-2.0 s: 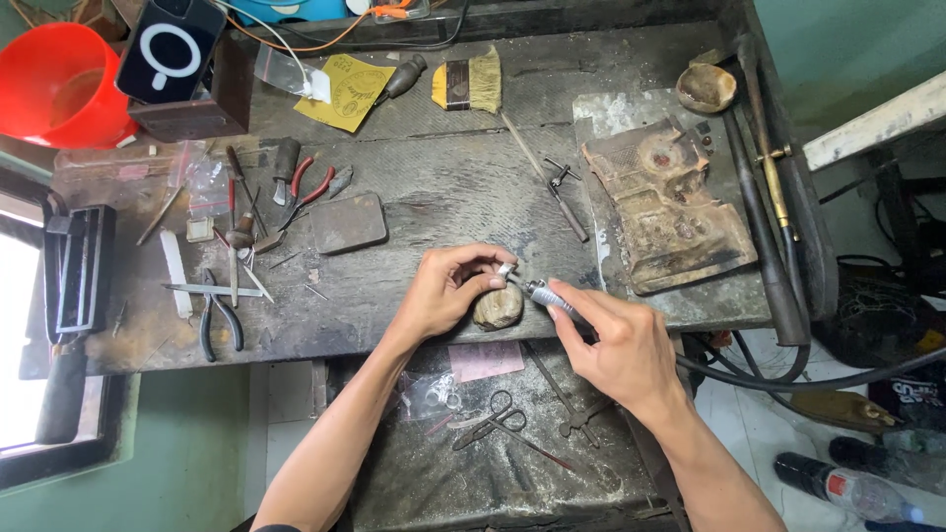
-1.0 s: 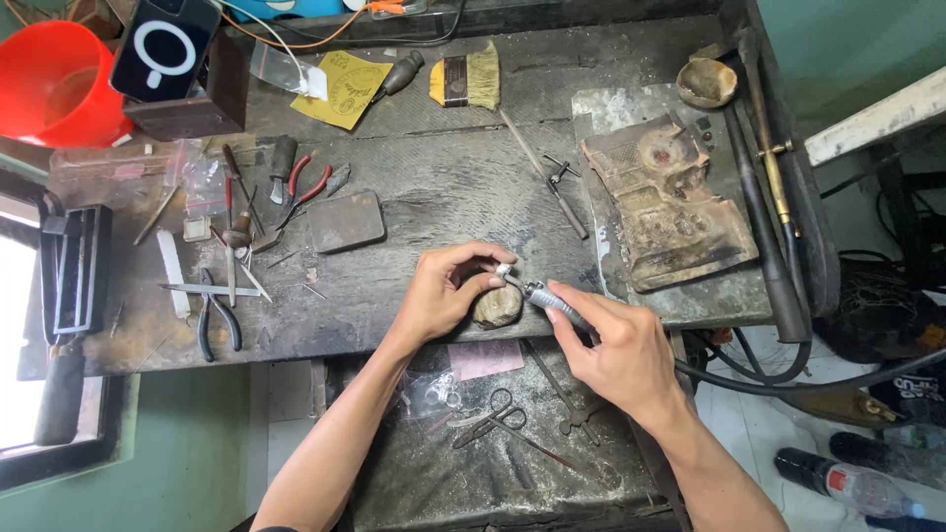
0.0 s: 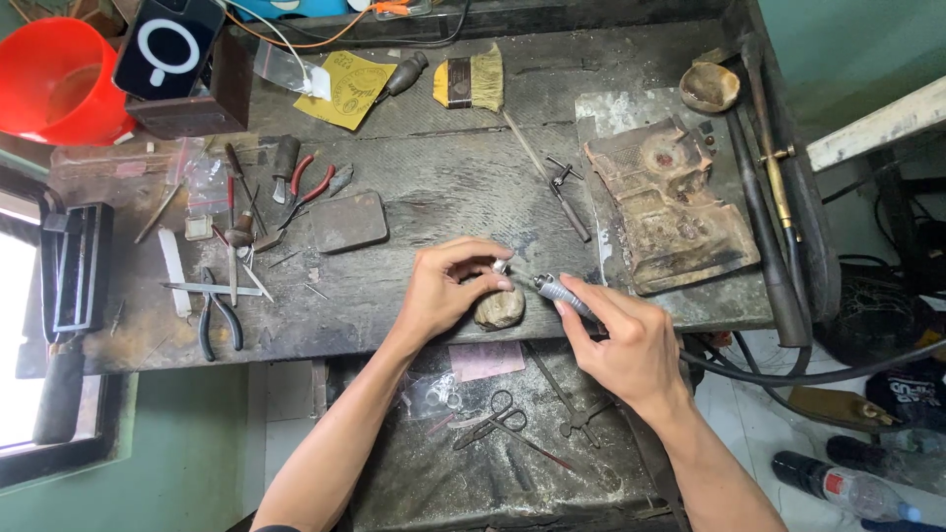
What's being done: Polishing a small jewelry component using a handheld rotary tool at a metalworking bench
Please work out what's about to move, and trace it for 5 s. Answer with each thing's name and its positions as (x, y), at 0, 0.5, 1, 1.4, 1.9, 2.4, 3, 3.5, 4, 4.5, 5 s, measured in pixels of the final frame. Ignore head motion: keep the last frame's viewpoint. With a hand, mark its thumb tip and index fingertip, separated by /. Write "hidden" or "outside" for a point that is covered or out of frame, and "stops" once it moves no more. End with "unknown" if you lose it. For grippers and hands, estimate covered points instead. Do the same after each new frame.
small silver ring: (501, 266) (506, 267) (507, 268) (507, 267) (507, 267) (506, 268) (506, 271) (502, 269) (497, 264) (493, 254) (480, 243)
rotary tool handpiece: (563, 296) (555, 294) (554, 294) (555, 296) (554, 295) (555, 297) (555, 298) (582, 275) (574, 274) stops
left hand: (512, 282)/(508, 254) (511, 280)/(515, 256) (511, 281)/(515, 259) (512, 282)/(514, 257) (510, 281)/(514, 256) (511, 281)/(514, 258) (513, 281)/(514, 263) (510, 278)/(507, 258) (509, 277)/(500, 259) (502, 268)/(497, 261) (484, 254)/(481, 248)
right hand: (562, 303)/(560, 285) (555, 303)/(554, 290) (554, 303)/(553, 288) (552, 306)/(552, 292) (553, 306)/(552, 289) (551, 307)/(552, 290) (555, 308)/(554, 293) (579, 284)/(582, 264) (571, 282)/(577, 261) stops

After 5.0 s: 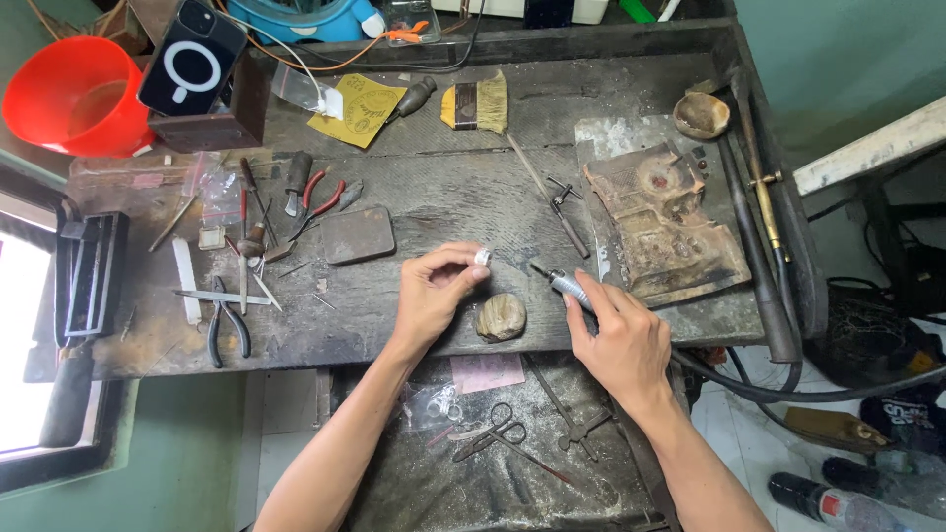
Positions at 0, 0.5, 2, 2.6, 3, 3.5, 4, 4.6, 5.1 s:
small silver ring: (483, 257) (471, 250) (510, 283) stops
rotary tool handpiece: (572, 290) (571, 289) (565, 302) (555, 307) stops
left hand: (488, 268)/(484, 262) (473, 262)/(458, 242) (502, 289)/(513, 273) stops
right hand: (568, 299)/(576, 278) (568, 300)/(576, 279) (564, 311)/(561, 292) (554, 314)/(550, 297) stops

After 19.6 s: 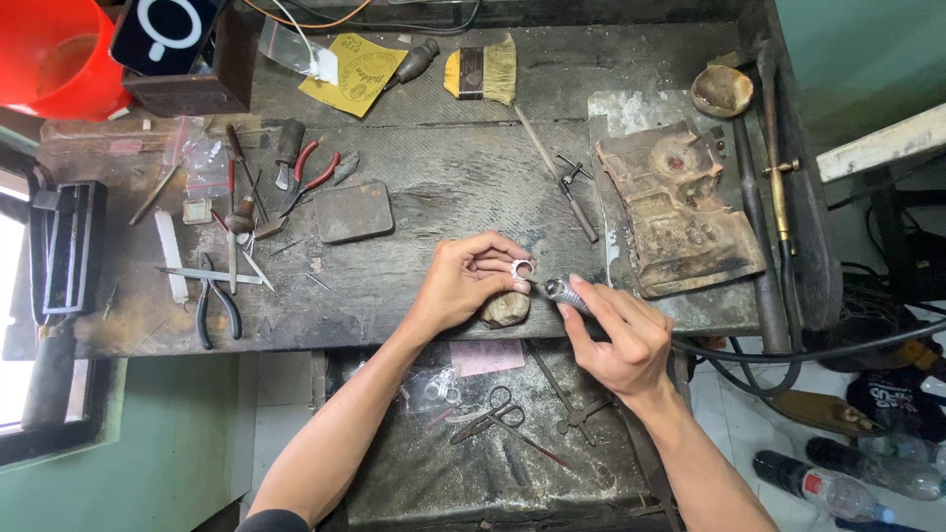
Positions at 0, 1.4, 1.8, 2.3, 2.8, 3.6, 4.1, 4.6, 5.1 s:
rotary tool handpiece: (569, 294) (589, 288) (590, 287) (575, 291) (570, 289) (572, 287) (563, 298) (573, 289) (564, 298)
right hand: (562, 298)/(568, 280) (583, 291)/(593, 272) (584, 290)/(595, 274) (572, 295)/(580, 277) (566, 293)/(574, 275) (567, 290)/(574, 272) (559, 300)/(566, 283) (567, 292)/(576, 274) (559, 302)/(565, 282)

